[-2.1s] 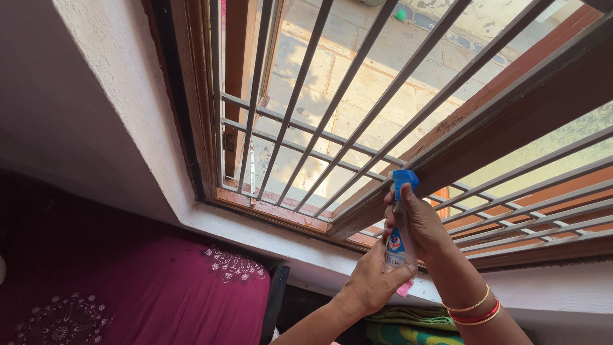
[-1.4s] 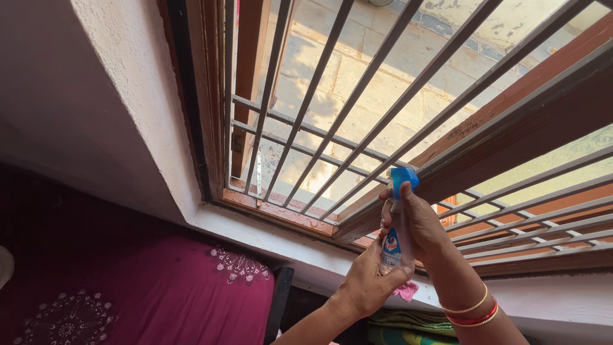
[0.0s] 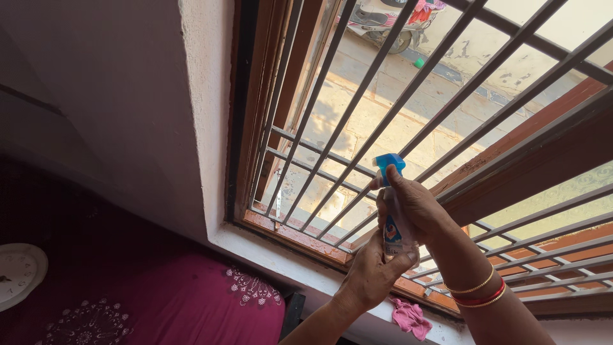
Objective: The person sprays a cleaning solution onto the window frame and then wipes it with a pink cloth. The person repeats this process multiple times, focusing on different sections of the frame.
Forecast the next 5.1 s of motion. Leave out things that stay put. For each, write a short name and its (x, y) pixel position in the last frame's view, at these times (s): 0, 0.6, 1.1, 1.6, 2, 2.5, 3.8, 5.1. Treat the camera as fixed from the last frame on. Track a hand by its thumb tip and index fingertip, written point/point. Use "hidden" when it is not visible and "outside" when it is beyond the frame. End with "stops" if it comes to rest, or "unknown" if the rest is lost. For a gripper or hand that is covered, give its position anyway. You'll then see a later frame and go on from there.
clear spray bottle with blue nozzle: (394, 207) (394, 218) (360, 199) (339, 190) (322, 173) (290, 253) (301, 259) (474, 261)
left hand: (412, 254)/(403, 236) (412, 270)/(395, 240) (389, 250)/(364, 222) (370, 235)/(347, 208) (355, 220)/(332, 196) (304, 288)/(281, 244) (299, 294)/(298, 279) (456, 307)/(448, 260)
right hand: (397, 169)/(377, 187) (401, 182)/(375, 193) (350, 166)/(346, 184) (328, 152)/(324, 173) (307, 137)/(304, 157) (276, 248)/(280, 238) (293, 239)/(301, 253) (483, 251)/(477, 232)

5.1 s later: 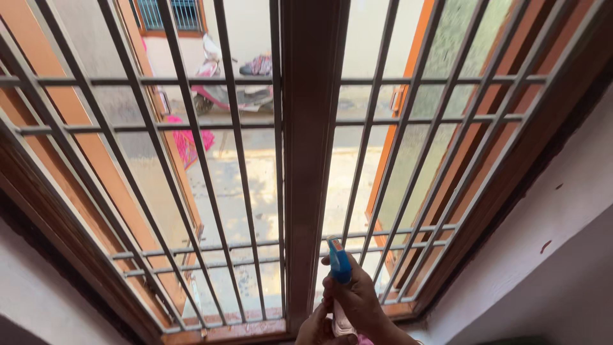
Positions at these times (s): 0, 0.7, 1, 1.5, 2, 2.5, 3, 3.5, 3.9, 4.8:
clear spray bottle with blue nozzle: (340, 286) outside outside outside outside outside outside outside outside outside
left hand: (352, 333)/(337, 291) outside outside outside outside outside outside outside outside outside/(612, 46)
right hand: (326, 280)/(324, 264) outside outside outside outside outside outside outside outside outside

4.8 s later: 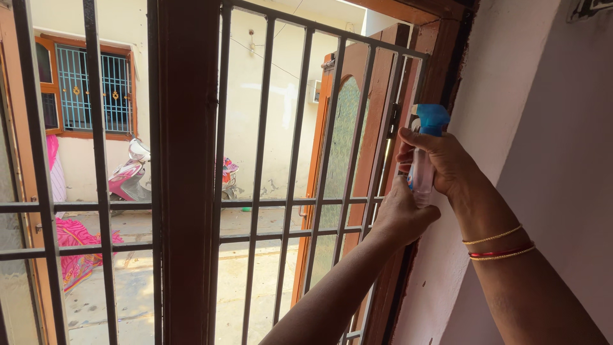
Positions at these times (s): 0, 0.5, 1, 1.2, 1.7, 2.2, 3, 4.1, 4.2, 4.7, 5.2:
clear spray bottle with blue nozzle: (425, 155) (440, 183) (437, 246) (434, 270) (420, 320) outside outside outside outside outside outside
left hand: (433, 215)/(413, 193) (447, 243)/(425, 218) (441, 306)/(423, 276) (435, 333)/(420, 304) outside outside outside outside outside outside outside
right hand: (404, 132)/(410, 139) (418, 160)/(427, 166) (417, 223)/(423, 225) (414, 247)/(420, 250) (404, 300)/(409, 301) outside outside outside outside outside outside

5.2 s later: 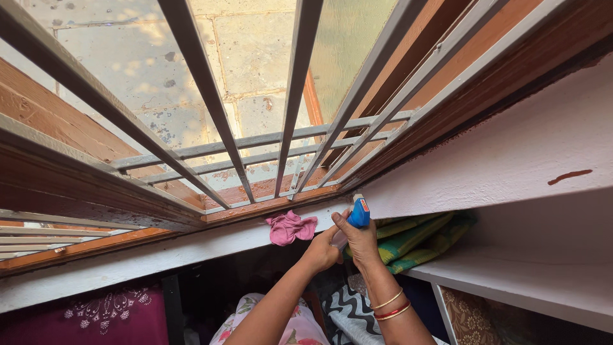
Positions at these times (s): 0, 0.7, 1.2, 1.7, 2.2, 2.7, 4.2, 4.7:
clear spray bottle with blue nozzle: (351, 224) (337, 222) (329, 221) (305, 226) (280, 231) (255, 238) (224, 205) (274, 196)
left hand: (339, 261)/(345, 223) (332, 265)/(332, 236) (329, 263)/(324, 234) (310, 269)/(303, 238) (294, 273)/(288, 245) (276, 277)/(271, 253) (240, 267)/(254, 243) (281, 251)/(295, 235)
right hand: (336, 217)/(343, 214) (324, 212)/(329, 208) (315, 213)/(322, 207) (287, 219)/(294, 218) (258, 227)/(266, 228) (231, 236)/(240, 236) (227, 152)/(206, 179) (288, 134)/(259, 163)

